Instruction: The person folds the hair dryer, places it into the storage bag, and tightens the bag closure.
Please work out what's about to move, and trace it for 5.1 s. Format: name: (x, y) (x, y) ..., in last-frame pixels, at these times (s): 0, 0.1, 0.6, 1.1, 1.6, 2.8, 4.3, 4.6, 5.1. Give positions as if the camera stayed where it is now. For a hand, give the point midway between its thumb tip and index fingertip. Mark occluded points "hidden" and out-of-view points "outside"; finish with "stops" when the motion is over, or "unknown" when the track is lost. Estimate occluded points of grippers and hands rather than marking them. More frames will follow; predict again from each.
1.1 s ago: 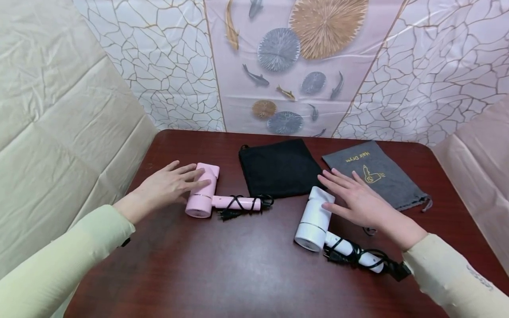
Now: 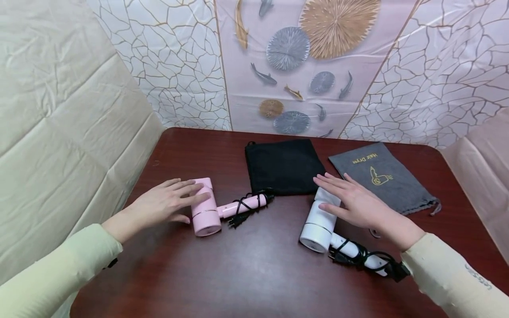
pink hair dryer: (212, 208) (212, 207) (213, 208) (218, 217) (222, 222) (256, 207) (271, 203) stops
left hand: (205, 208) (204, 206) (212, 208) (220, 223) (221, 225) (258, 216) (274, 218) stops
right hand: (322, 193) (321, 192) (319, 193) (314, 194) (310, 191) (304, 164) (296, 148) stops

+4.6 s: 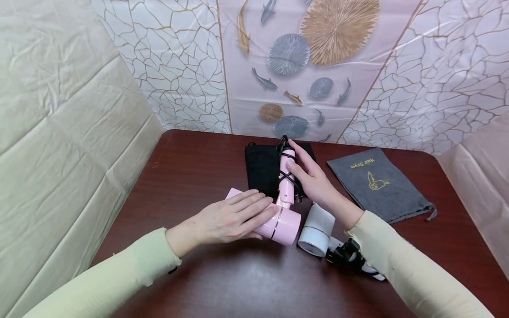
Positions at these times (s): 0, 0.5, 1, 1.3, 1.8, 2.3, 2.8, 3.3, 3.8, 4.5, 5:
pink hair dryer: (270, 206) (270, 206) (273, 208) (272, 205) (271, 208) (272, 207) (271, 208) (268, 210) (256, 223) (259, 229) (258, 229)
left hand: (274, 221) (275, 221) (279, 223) (278, 220) (277, 224) (278, 222) (276, 218) (271, 220) (260, 234) (263, 240) (264, 239)
right hand: (293, 151) (291, 152) (280, 155) (280, 161) (274, 166) (268, 170) (263, 176) (263, 178) (277, 181) (284, 185) (284, 191)

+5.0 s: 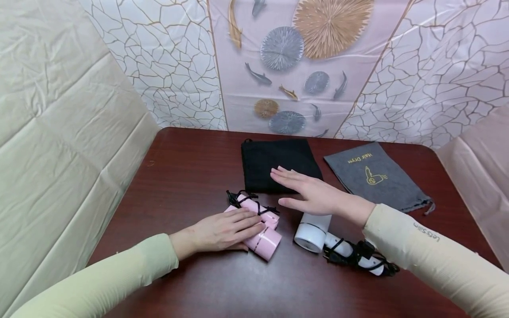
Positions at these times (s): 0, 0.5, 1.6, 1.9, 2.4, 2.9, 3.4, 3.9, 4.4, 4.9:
black drawstring bag: (280, 166) (280, 166) (280, 166) (280, 166) (280, 166) (280, 166) (282, 166) (277, 165) (266, 166) (254, 166)
left hand: (260, 236) (259, 236) (243, 183) (240, 177) (241, 168) (252, 166) (253, 170) (247, 171) (238, 175) (231, 181)
right hand: (279, 188) (280, 194) (271, 221) (269, 229) (264, 240) stops

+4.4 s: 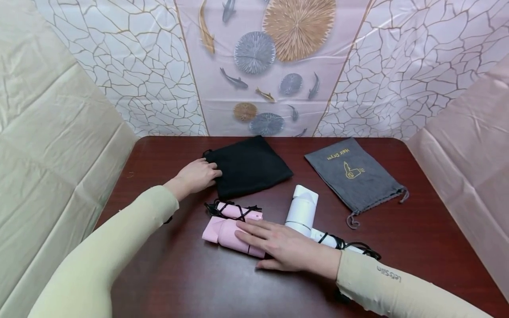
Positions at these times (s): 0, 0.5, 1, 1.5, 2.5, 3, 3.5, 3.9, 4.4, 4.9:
pink hair dryer: (238, 231) (236, 232) (235, 232) (238, 231) (231, 238) (232, 238) (237, 225) (250, 212) (259, 205) (265, 201)
black drawstring bag: (248, 168) (236, 169) (231, 170) (233, 169) (234, 170) (234, 170) (238, 169) (243, 169) (232, 173) (221, 183)
left hand: (222, 179) (215, 186) (211, 189) (215, 179) (227, 170) (226, 170) (230, 170) (235, 171) (241, 177) (241, 184)
right hand: (251, 249) (250, 246) (248, 247) (250, 241) (247, 254) (247, 248) (252, 238) (263, 227) (272, 219) (273, 215)

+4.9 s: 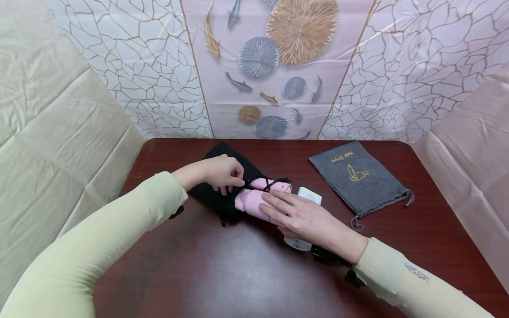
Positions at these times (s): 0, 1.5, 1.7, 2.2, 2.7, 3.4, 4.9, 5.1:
pink hair dryer: (267, 201) (252, 207) (249, 207) (246, 208) (246, 207) (249, 204) (248, 211) (249, 211)
black drawstring bag: (224, 184) (225, 190) (224, 191) (222, 192) (221, 193) (218, 195) stops
left hand: (245, 185) (251, 183) (251, 183) (251, 180) (256, 181) (253, 185) stops
right hand: (276, 216) (257, 216) (255, 217) (253, 219) (253, 218) (255, 216) (258, 223) (261, 218)

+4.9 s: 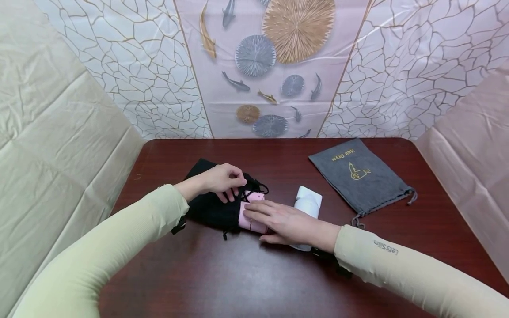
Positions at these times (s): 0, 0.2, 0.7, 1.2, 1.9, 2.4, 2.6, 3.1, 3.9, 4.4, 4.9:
pink hair dryer: (247, 211) (248, 212) (247, 211) (245, 208) (247, 203) (248, 206) (247, 207) (247, 207) (241, 211) (240, 213) (231, 211)
black drawstring bag: (216, 198) (216, 198) (216, 198) (215, 198) (218, 197) (216, 197) (214, 198) (213, 198) (207, 190) (204, 188) (208, 179)
left hand: (249, 185) (249, 186) (249, 185) (249, 181) (250, 183) (251, 184) (248, 185) (250, 189) (249, 196) (243, 205) (235, 201)
right hand: (257, 223) (260, 218) (259, 217) (256, 214) (253, 206) (252, 209) (260, 202) (258, 189) (253, 193) (254, 191) (256, 188)

